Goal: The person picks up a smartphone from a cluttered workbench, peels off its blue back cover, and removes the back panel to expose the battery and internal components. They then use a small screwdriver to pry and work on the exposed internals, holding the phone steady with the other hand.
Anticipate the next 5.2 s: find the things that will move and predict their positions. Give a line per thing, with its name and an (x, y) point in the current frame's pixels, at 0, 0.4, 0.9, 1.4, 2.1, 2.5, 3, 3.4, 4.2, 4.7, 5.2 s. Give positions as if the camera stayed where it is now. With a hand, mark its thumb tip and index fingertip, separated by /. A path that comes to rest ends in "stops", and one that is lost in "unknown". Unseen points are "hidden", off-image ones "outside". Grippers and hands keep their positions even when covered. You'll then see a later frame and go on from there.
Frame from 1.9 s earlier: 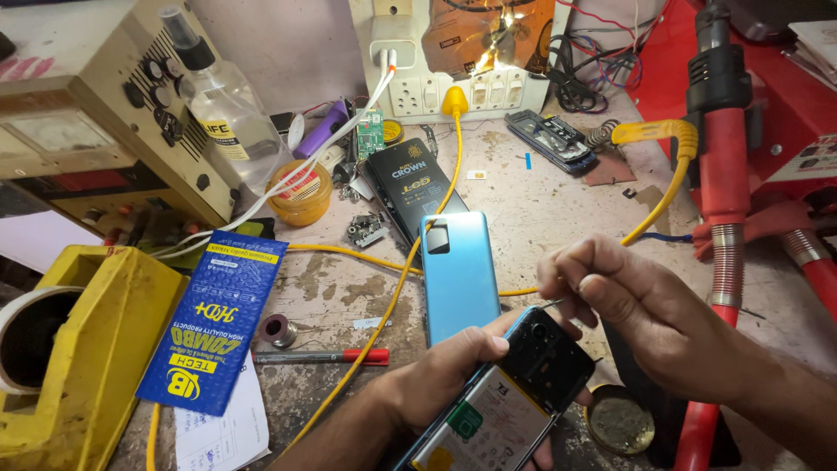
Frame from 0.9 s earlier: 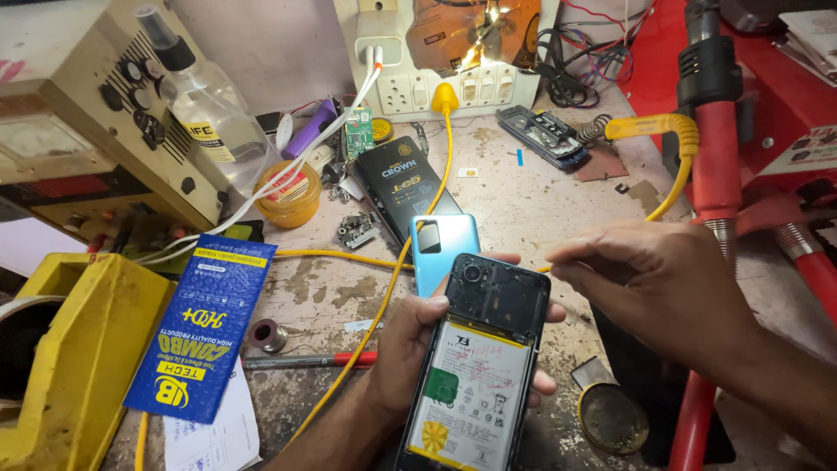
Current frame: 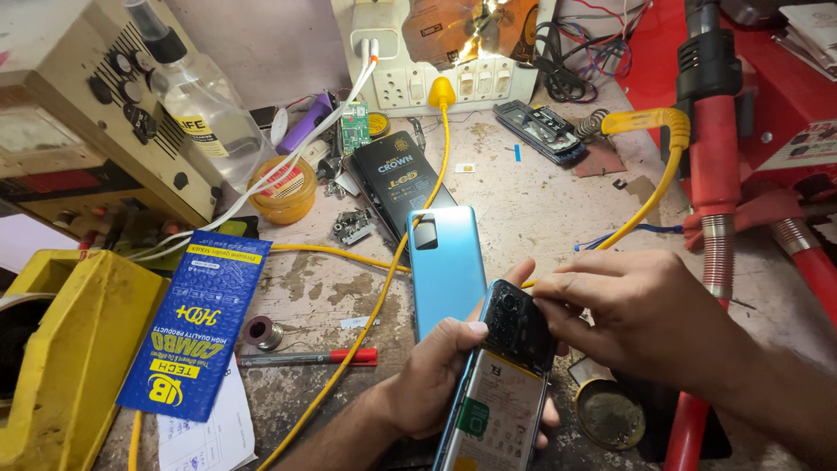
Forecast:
smartphone with exposed battery: (498, 390) (489, 390) (484, 380) (483, 379) (471, 372) (484, 378) (494, 385) (487, 383) (474, 375) (496, 382) (476, 370)
left hand: (477, 325)/(527, 270) (478, 321)/(534, 274) (461, 311)/(532, 253) (459, 305)/(527, 249) (443, 296)/(508, 234) (463, 311)/(514, 247) (477, 318)/(528, 259) (464, 308)/(537, 274) (447, 300)/(512, 244) (466, 316)/(522, 254) (444, 299)/(518, 261)
right hand: (550, 320)/(541, 290) (543, 311)/(550, 294) (552, 288)/(548, 300) (563, 285)/(548, 279) (562, 261)/(560, 262) (543, 300)/(539, 275) (554, 300)/(555, 285) (572, 302)/(566, 296) (555, 286)/(545, 255) (544, 293)/(551, 275) (573, 274)/(562, 281)

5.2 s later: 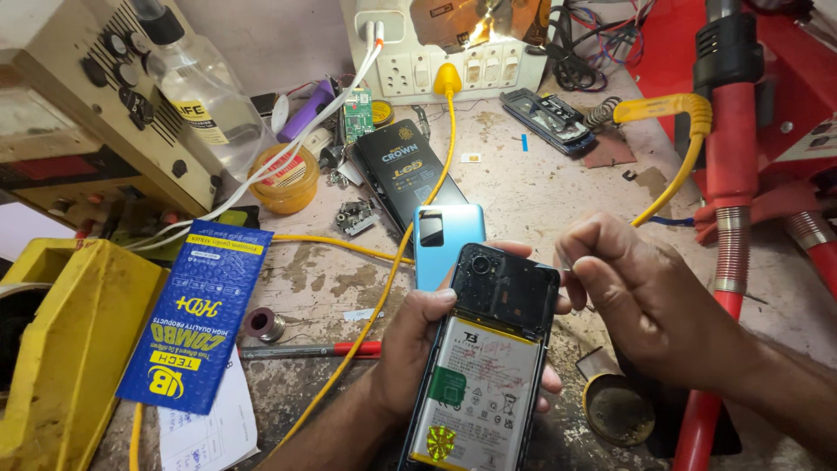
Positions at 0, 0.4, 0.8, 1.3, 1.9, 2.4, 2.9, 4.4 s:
smartphone with exposed battery: (481, 364) (478, 363) (469, 352) (453, 348) (461, 374) (462, 365) (464, 375) (453, 344)
left hand: (450, 292)/(525, 254) (451, 290)/(523, 253) (435, 276)/(498, 233) (417, 267)/(482, 223) (445, 296)/(522, 266) (438, 289)/(515, 261) (458, 305)/(528, 275) (417, 272)/(478, 226)
right hand: (581, 268)/(569, 274) (577, 266)/(578, 254) (566, 270)/(568, 264) (570, 272)/(559, 253) (562, 303)/(545, 285) (558, 296)/(543, 275) (583, 331)/(546, 301) (544, 312)/(545, 295)

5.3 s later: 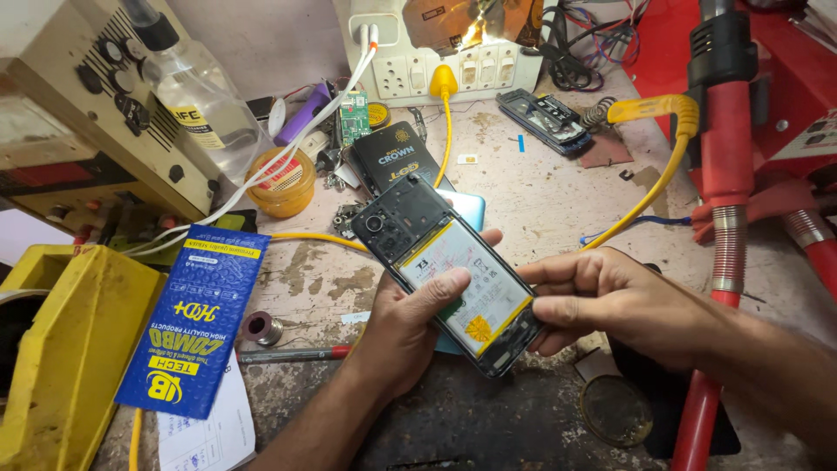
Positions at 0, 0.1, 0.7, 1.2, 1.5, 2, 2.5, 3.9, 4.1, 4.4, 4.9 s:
smartphone with exposed battery: (447, 275) (447, 275) (445, 285) (445, 288) (447, 283) (444, 284) (441, 282) (427, 276) stops
left hand: (459, 273)/(469, 225) (460, 272)/(474, 232) (465, 286)/(483, 253) (461, 285)/(479, 251) (470, 287)/(483, 254) (455, 280)/(476, 248) (455, 280)/(474, 247) (441, 271)/(458, 243) (443, 273)/(462, 244) (439, 271)/(457, 241) (359, 246)/(426, 204)
right hand: (542, 304)/(500, 282) (526, 293)/(493, 273) (527, 325)/(488, 285) (513, 344)/(482, 292) (514, 347)/(491, 297) (531, 300)/(484, 285) (529, 346)/(482, 289) (530, 327)/(561, 287) (537, 323)/(554, 304) (527, 319)/(553, 293) (534, 323)/(545, 317)

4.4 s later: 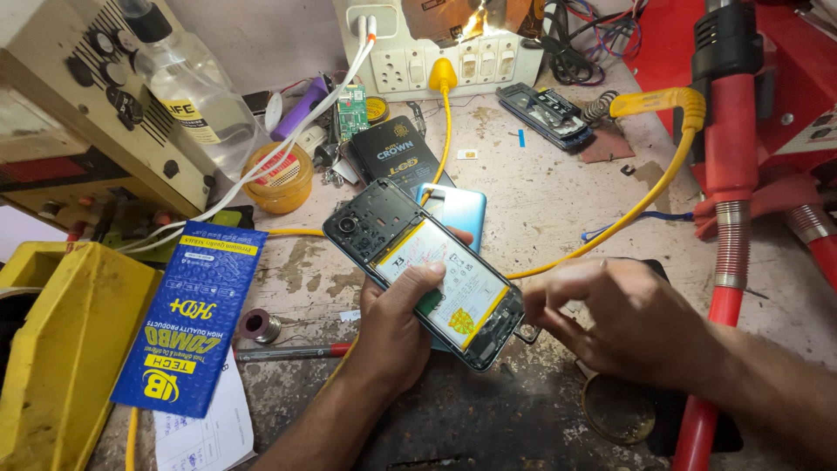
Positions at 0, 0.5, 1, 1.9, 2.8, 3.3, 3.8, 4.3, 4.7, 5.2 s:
smartphone with exposed battery: (426, 273) (425, 273) (422, 275) (433, 286) (429, 288) (425, 294) (420, 295) (415, 288) (428, 297) (435, 301)
left hand: (439, 267)/(457, 237) (358, 242)/(425, 200) (348, 247)/(428, 197) (365, 262)/(445, 209) (374, 252)/(441, 209) (388, 253)/(442, 230) (375, 252)/(431, 233) (361, 244)/(428, 221) (376, 253)/(448, 234) (372, 256)/(465, 237)
right hand: (527, 315)/(554, 289) (534, 320)/(546, 314) (539, 325)/(541, 321) (528, 370)/(518, 350) (527, 364)/(518, 345) (513, 396)/(508, 375) (517, 384)/(509, 366) (522, 353)/(511, 333) (522, 382)/(512, 361) (522, 391)/(504, 366)

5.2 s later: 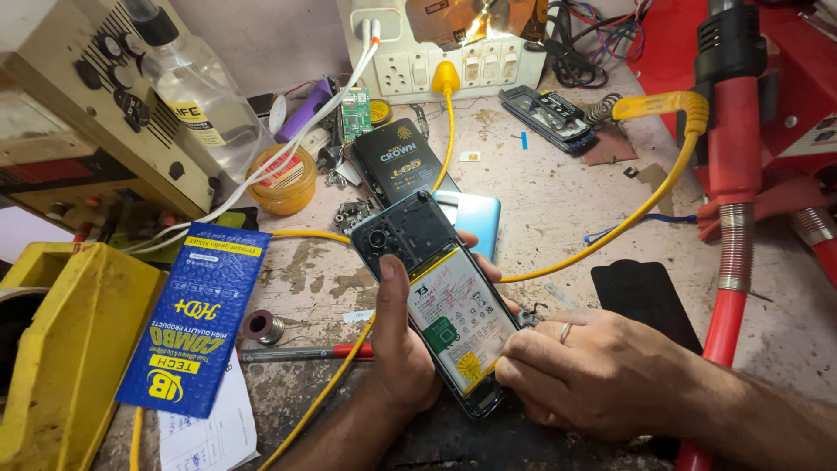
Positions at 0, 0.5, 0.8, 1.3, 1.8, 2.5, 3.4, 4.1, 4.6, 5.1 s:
smartphone with exposed battery: (438, 302) (436, 299) (436, 296) (480, 335) (511, 367) (517, 369) (506, 366) (519, 372) (527, 378) (501, 353)
left hand: (376, 257)/(468, 239) (364, 253)/(468, 236) (355, 251)/(464, 229) (414, 271)/(528, 281) (467, 325)/(552, 341) (496, 349)/(556, 344) (473, 313)/(562, 340) (513, 330)/(566, 375) (519, 334)/(574, 368) (481, 304)/(554, 334)
right hand: (524, 393)/(506, 368) (524, 395)/(507, 369) (516, 388)/(504, 364) (551, 294)/(553, 272) (563, 277)/(552, 264) (562, 268)/(548, 267) (561, 275)/(563, 254) (574, 274)/(579, 267) (578, 280)/(597, 262) (578, 274)/(573, 273)

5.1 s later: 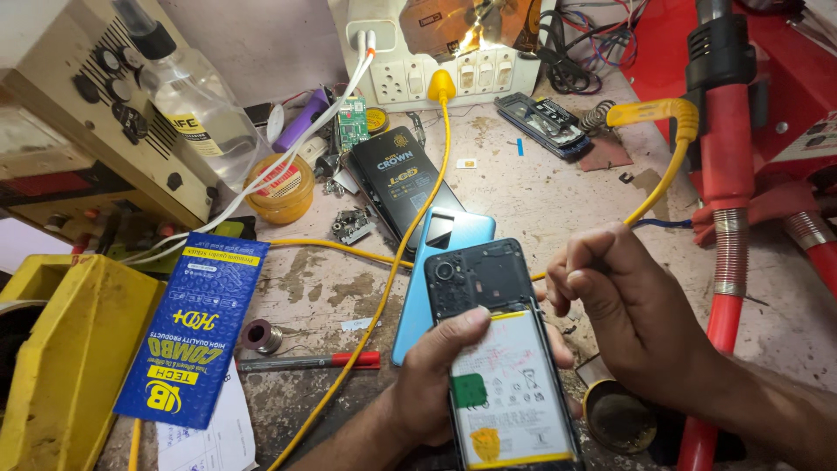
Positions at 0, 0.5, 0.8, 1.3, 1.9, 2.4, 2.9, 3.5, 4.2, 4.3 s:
smartphone with exposed battery: (500, 360) (491, 351) (498, 354) (486, 347) (480, 346) (460, 314) (410, 388) (421, 322) (478, 392) (501, 389)
blue phone back cover: (434, 262) (434, 262) (434, 262) (434, 262) (434, 262) (439, 259) (442, 258) (477, 173) (482, 217) (482, 217)
left hand: (479, 311)/(552, 340) (465, 297)/(547, 326) (479, 299)/(538, 318) (469, 300)/(527, 278) (457, 321)/(515, 273) (445, 269)/(476, 267) (443, 368)/(435, 352) (437, 282)/(449, 285) (519, 438)/(498, 304) (522, 442)/(523, 317)
right hand: (575, 280)/(570, 278) (552, 290)/(534, 276) (542, 309)/(538, 286) (535, 298)/(535, 284) (544, 318)/(539, 300) (536, 323)/(532, 306) (528, 304)/(524, 289) (529, 317)/(530, 302) (527, 325)/(514, 309) (528, 319)/(519, 312)

